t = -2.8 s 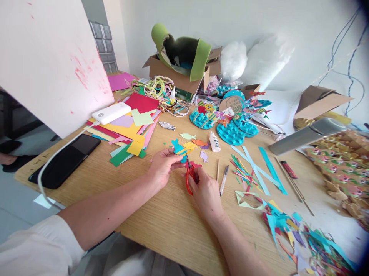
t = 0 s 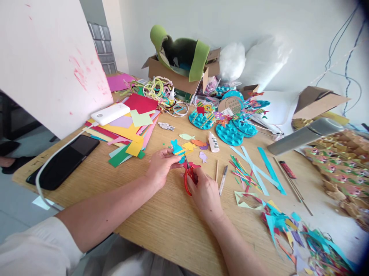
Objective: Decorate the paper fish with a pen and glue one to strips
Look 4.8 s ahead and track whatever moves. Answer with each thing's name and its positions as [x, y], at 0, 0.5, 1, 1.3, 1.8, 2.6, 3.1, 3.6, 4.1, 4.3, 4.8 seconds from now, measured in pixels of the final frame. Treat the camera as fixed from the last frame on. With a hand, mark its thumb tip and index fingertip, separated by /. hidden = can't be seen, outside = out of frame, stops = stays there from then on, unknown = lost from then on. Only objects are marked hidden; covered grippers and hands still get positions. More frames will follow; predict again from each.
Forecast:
red-handled scissors: [188, 174] [188, 174] [188, 174] [189, 174] [189, 173] [186, 190] [179, 210] stops
blue paper fish with yellow strip: [178, 151] [179, 151] [179, 151] [179, 151] [179, 150] [173, 145] [175, 146] stops
left hand: [184, 157]/[180, 154] [184, 157]/[180, 155] [184, 157]/[180, 154] [184, 157]/[180, 154] [183, 157]/[180, 154] [177, 151]/[175, 148] [180, 152]/[176, 148] stops
right hand: [187, 174]/[191, 179] [189, 174]/[191, 179] [189, 175]/[191, 179] [189, 175]/[192, 179] [190, 175]/[192, 179] [180, 189]/[189, 195] [183, 204]/[186, 211] [194, 167]/[192, 167] [194, 167]/[192, 170] [192, 168]/[191, 168] [191, 169]/[190, 170]

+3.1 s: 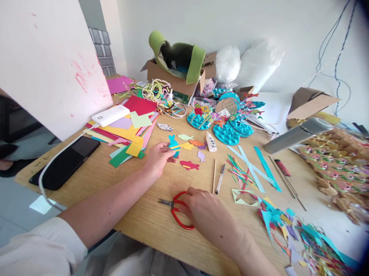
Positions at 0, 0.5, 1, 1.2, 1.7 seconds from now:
right hand: [183, 201]/[185, 208] [192, 166]/[190, 166] [192, 166]/[191, 169] [191, 167]/[189, 167] [190, 168]/[189, 169]

